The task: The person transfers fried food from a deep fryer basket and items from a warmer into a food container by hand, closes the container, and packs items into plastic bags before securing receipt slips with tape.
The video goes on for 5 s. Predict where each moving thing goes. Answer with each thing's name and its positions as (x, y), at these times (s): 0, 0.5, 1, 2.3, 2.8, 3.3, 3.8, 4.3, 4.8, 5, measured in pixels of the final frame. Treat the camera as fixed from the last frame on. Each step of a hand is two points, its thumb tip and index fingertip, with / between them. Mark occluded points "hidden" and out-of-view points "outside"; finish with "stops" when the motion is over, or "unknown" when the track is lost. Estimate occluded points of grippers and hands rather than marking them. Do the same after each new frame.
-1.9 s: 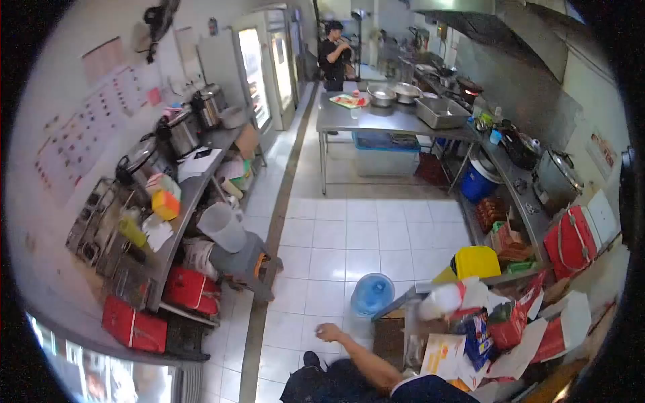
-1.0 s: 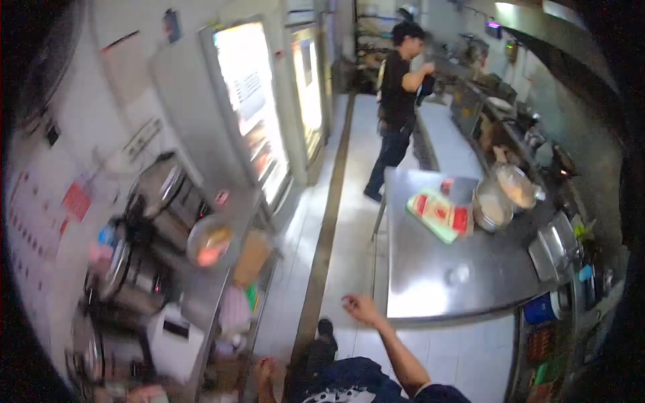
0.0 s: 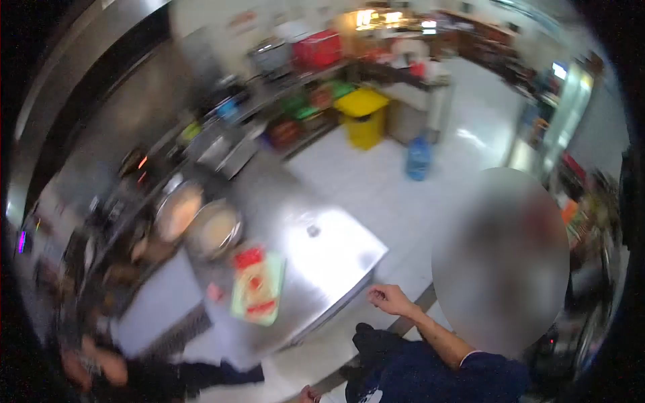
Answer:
left hand: (311, 387)/(313, 383) (435, 206)/(437, 208) (389, 138)/(391, 140) unknown
right hand: (371, 299)/(369, 294) (484, 203)/(484, 202) (450, 103)/(449, 103) unknown

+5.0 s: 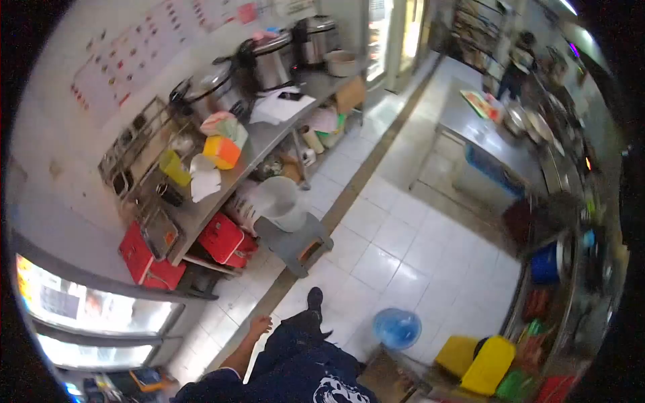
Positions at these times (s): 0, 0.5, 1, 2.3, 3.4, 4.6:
orange, green and white paper food box: hidden (214, 136) (223, 140) (332, 60) (447, 42) (474, 30)
left hand: (267, 314)/(269, 316) (232, 165)/(223, 164) (213, 138)/(213, 143) (319, 56)/(320, 58) (445, 41)/(447, 43) (473, 30)/(474, 32)
right hand: (512, 382)/(519, 379) (331, 132)/(333, 131) (273, 86)/(268, 84) (344, 56)/(336, 62) (450, 45)/(451, 48) (482, 66)/(483, 69)

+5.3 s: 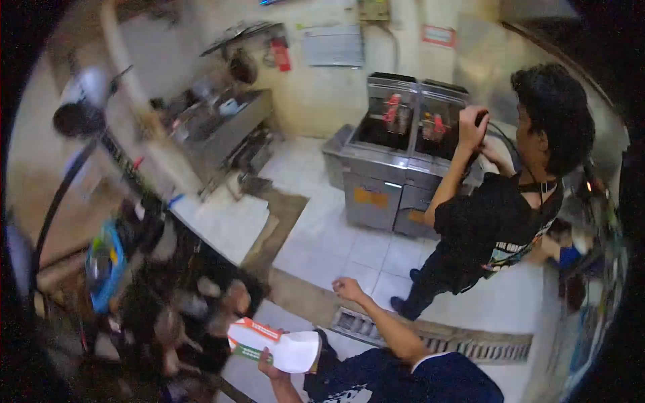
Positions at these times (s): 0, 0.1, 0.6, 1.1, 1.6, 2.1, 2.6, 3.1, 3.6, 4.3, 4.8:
orange, green and white paper food box: (274, 347) (257, 313) (285, 168) (324, 117) (346, 102) (343, 130) (342, 130) (335, 133) (330, 115) (388, 76) (384, 98)
wire fryer basket with red handle: (428, 125) (428, 125) (428, 125) (428, 125) (428, 125) (433, 122) (439, 115) (442, 111) (438, 108) (447, 81) (442, 99)
fried patties and nuggets: hidden hidden hidden hidden (427, 99) (434, 98) (439, 94) (438, 94) (436, 92) (443, 73) (439, 88)
left hand: (267, 352)/(268, 330) (248, 315)/(252, 296) (280, 164)/(290, 164) (320, 112)/(329, 114) (341, 97)/(351, 99) (337, 122)/(341, 126) (339, 126)/(344, 130) (329, 126)/(332, 131) (325, 110)/(324, 115) (390, 75)/(389, 80) (385, 99)/(379, 101)
right hand: (335, 287)/(334, 284) (338, 291)/(339, 289) (388, 305)/(389, 312) (406, 175)/(405, 176) (457, 144)/(455, 147) (442, 110)/(437, 112) (440, 114)/(440, 118) (436, 122)/(437, 126) (432, 114)/(434, 117) (434, 104)/(436, 109) (433, 105)/(434, 109)

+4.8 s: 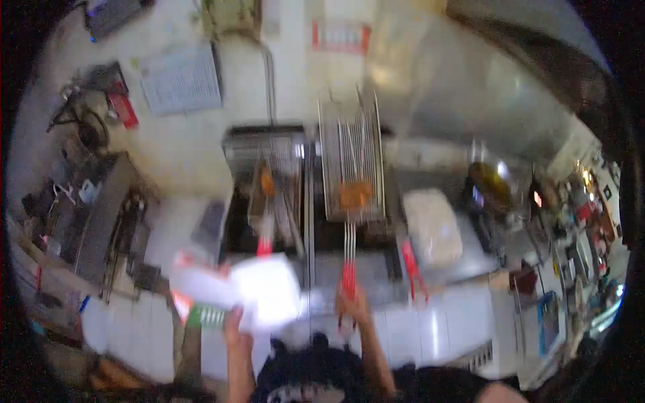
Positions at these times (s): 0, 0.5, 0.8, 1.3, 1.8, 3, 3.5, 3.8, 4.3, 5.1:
orange, green and white paper food box: (238, 293) (278, 265) (322, 226) (340, 212) (328, 219) (309, 312) (280, 369) (266, 395) outside hidden
wire fryer basket with red handle: (352, 161) (360, 113) (359, 113) (354, 139) (352, 134) (378, 130) (354, 198) (346, 222) (380, 312) hidden
fried patties and nuggets: (354, 195) (363, 159) (382, 158) (386, 181) (351, 213) (342, 306) (309, 362) (292, 387) outside hidden
left hand: (238, 313)/(230, 296) (291, 284)/(255, 261) (327, 229)/(288, 213) (338, 208)/(308, 198) (321, 219)/(329, 209) (289, 327)/(300, 287) unknown
right hand: (341, 266)/(344, 272) (364, 290)/(365, 290) (366, 303)/(370, 303) (366, 307)/(370, 301) (363, 301)/(368, 299) (405, 281)/(401, 284) (355, 262)/(357, 268) (350, 255)/(348, 262) (345, 388)/(346, 380) unknown

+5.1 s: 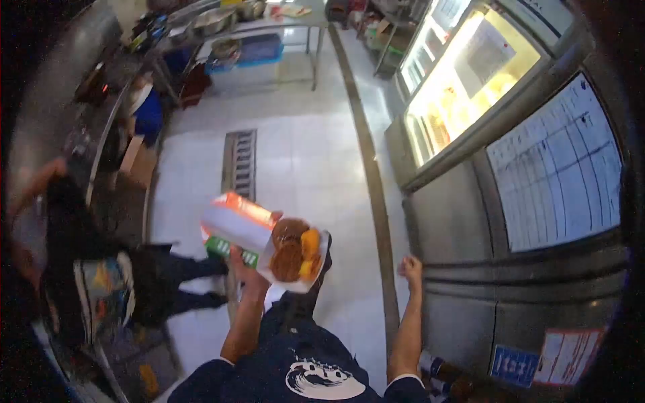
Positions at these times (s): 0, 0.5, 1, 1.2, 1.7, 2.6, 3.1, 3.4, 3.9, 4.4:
orange, green and white paper food box: (264, 243) (362, 39) outside outside outside outside outside outside outside outside
fried patties and nuggets: (294, 250) (375, 52) outside outside outside outside outside outside outside outside
left hand: (227, 245)/(258, 216) (347, 30)/(356, 34) outside outside outside outside outside outside outside outside
right hand: (404, 260)/(402, 260) (406, 189)/(402, 192) (402, 54)/(402, 55) (388, 33)/(387, 34) (352, 12)/(351, 14) outside outside outside outside outside

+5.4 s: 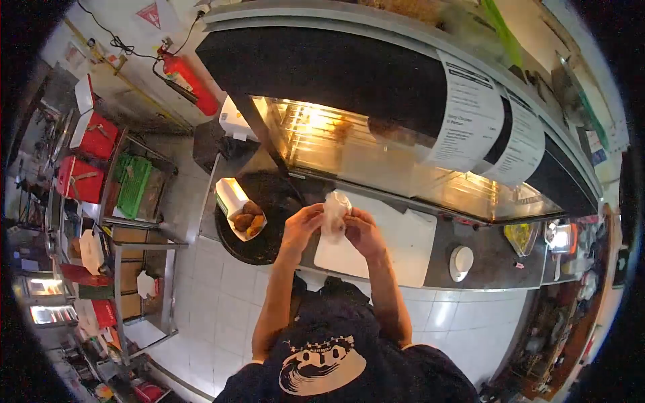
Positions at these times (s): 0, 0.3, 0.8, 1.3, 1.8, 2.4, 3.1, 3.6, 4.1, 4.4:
clear plastic glove: (336, 215) (347, 223) (343, 219) (331, 220) (344, 233) (339, 194) (324, 195) (328, 195) (302, 217) (269, 218)
left hand: (317, 214)/(319, 205) (344, 220)/(345, 218) (320, 218)/(328, 213) (303, 227)/(316, 208) (318, 233)/(322, 221) (325, 238)/(326, 229) (353, 261)/(364, 248) (327, 258)/(326, 247) (277, 264)/(275, 258) (240, 251)/(239, 245)
right hand: (348, 217)/(341, 211) (375, 223)/(360, 214) (378, 224)/(360, 212) (359, 232)/(344, 223) (357, 235)/(329, 224) (334, 214)/(342, 198) (321, 218)/(320, 200) (344, 202)/(322, 188) (285, 200)/(272, 193) (234, 220)/(232, 211)

